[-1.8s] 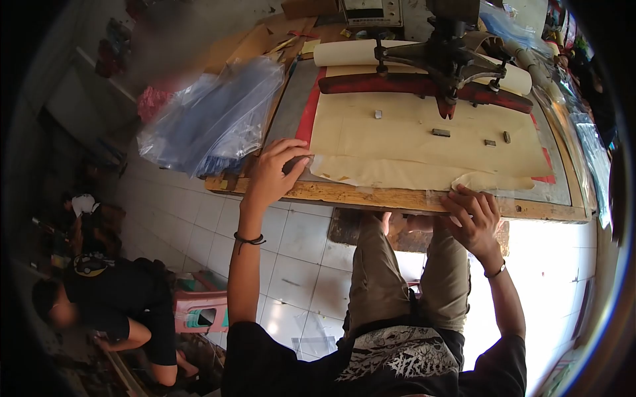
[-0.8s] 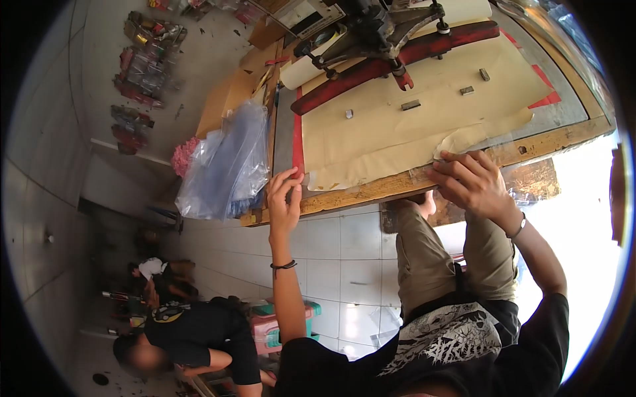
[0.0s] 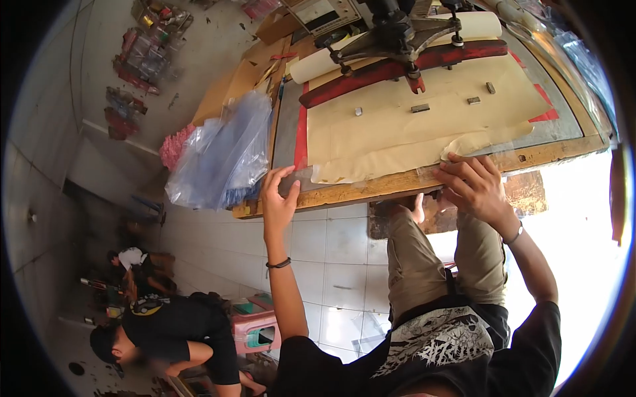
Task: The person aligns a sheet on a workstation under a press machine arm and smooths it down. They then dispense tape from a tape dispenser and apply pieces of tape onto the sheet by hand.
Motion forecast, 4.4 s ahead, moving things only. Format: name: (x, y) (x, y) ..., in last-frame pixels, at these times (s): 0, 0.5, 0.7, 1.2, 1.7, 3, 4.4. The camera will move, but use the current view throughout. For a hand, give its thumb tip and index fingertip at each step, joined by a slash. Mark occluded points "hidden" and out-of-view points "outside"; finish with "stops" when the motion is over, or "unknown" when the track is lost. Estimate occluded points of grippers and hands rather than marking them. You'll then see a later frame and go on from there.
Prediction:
left hand: (296, 182)/(294, 169) (331, 202)/(304, 178) (373, 225)/(344, 204) (447, 194)/(436, 160) (437, 194)/(437, 177) (414, 226)/(400, 217) (485, 258)/(488, 248)
right hand: (451, 188)/(440, 173) (450, 200)/(444, 184) (482, 224)/(479, 220) (491, 181)/(498, 150) (498, 165)/(498, 156) (408, 197)/(408, 183) (420, 173)/(399, 161)

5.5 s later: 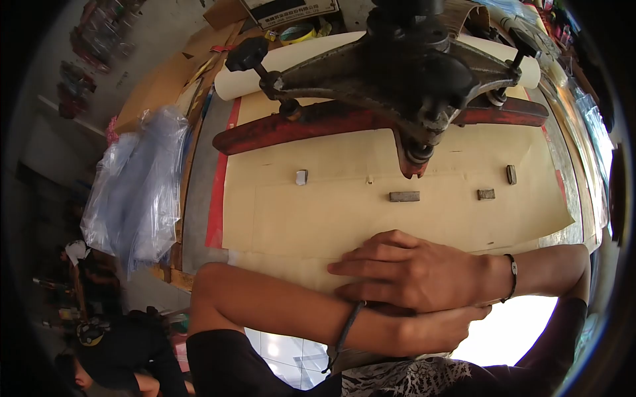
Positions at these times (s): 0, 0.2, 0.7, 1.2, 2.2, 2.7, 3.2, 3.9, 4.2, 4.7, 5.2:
left hand: (445, 326)/(449, 318) (439, 325)/(443, 318) (437, 326)/(440, 317) (440, 330)/(441, 321) (441, 333)/(440, 324) (443, 331)/(440, 322) (444, 330)/(439, 322) (444, 320)/(432, 318) (447, 318)/(433, 316) (449, 325)/(434, 319) (454, 326)/(441, 319)

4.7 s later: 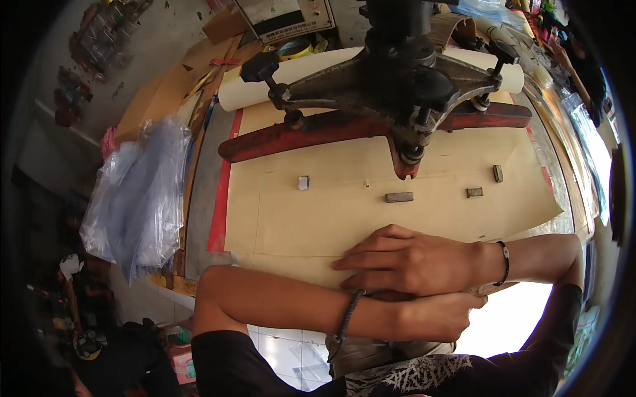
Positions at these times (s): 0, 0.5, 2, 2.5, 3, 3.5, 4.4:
left hand: (449, 320)/(434, 314) (454, 320)/(441, 315) (450, 324)/(438, 318) (457, 315)/(444, 307) (440, 312)/(428, 313) (443, 316)/(436, 317) (309, 277)/(266, 248)
right hand: (380, 295)/(351, 282) (379, 295)/(355, 283) (384, 290)/(354, 281) (381, 297)/(351, 284) (379, 294)/(354, 281) (379, 304)/(358, 288) (380, 313)/(359, 290)

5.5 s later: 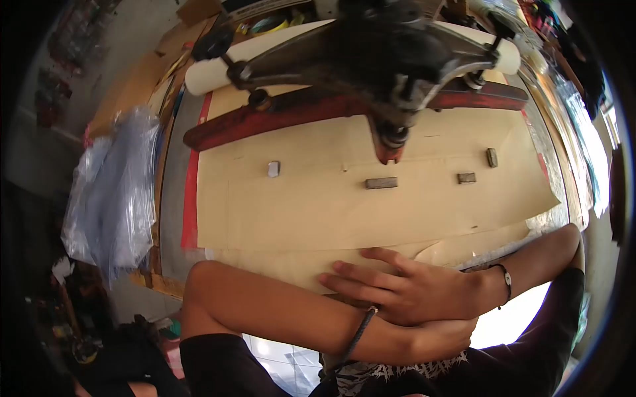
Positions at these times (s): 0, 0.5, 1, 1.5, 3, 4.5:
left hand: (437, 339)/(431, 331) (438, 328)/(430, 319) (438, 327)/(430, 319) (441, 334)/(433, 326) (487, 239)/(513, 201) (479, 268)/(517, 224)
right hand: (378, 309)/(340, 288) (378, 304)/(338, 287) (380, 307)/(337, 288) (377, 307)/(342, 290) (364, 312)/(337, 302) (379, 313)/(334, 306)

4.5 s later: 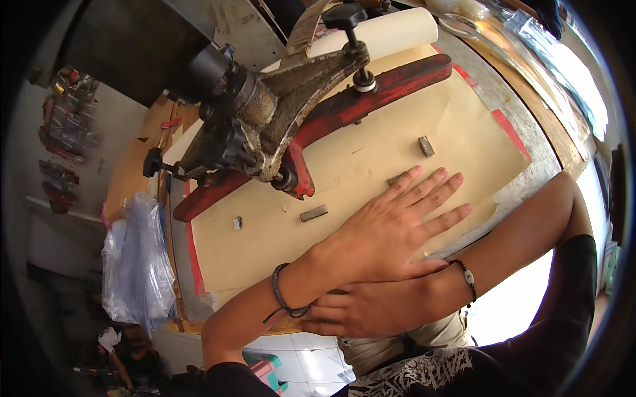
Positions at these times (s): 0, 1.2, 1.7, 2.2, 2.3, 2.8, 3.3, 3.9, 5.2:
left hand: (440, 264)/(472, 206) (444, 267)/(466, 200) (440, 266)/(467, 206) (441, 265)/(464, 193) (440, 266)/(463, 201) (442, 266)/(460, 212) (441, 265)/(466, 195) (440, 261)/(463, 178) (437, 262)/(468, 207)

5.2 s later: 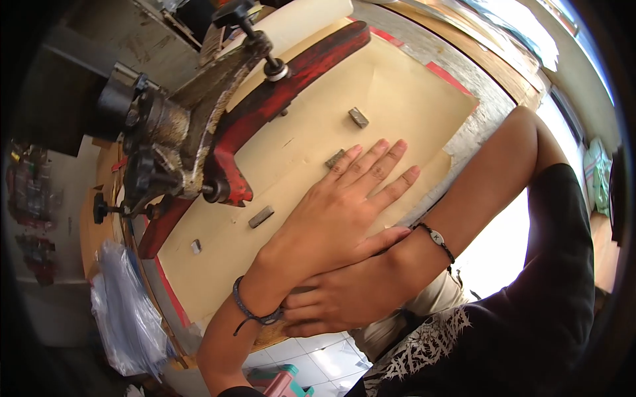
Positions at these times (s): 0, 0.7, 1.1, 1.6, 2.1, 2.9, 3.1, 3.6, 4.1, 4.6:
right hand: (328, 320)/(288, 319) (322, 322)/(286, 326) (330, 322)/(287, 328) (324, 322)/(281, 333) (333, 322)/(282, 334) (328, 318)/(287, 327) (330, 315)/(287, 323) (336, 320)/(291, 328) (337, 320)/(293, 329) (325, 323)/(288, 331)

